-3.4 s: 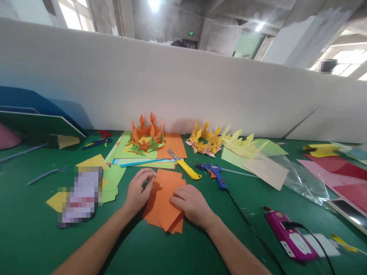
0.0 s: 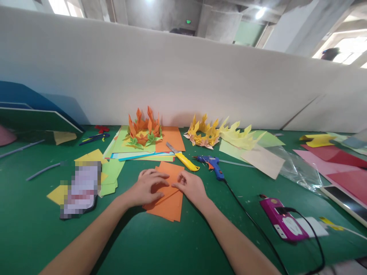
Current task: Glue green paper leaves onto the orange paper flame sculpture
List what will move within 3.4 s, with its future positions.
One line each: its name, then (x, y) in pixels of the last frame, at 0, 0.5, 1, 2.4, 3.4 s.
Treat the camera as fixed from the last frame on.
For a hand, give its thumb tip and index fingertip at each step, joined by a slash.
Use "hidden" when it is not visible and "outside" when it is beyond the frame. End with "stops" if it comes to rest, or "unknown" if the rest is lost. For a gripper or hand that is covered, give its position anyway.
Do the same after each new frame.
orange paper square: (167, 190) (167, 191) (167, 191) (165, 192) (158, 196)
right hand: (171, 184)/(177, 184) (177, 186)/(177, 187) (177, 186)/(177, 187) (171, 193)/(172, 196) (157, 203)/(158, 207)

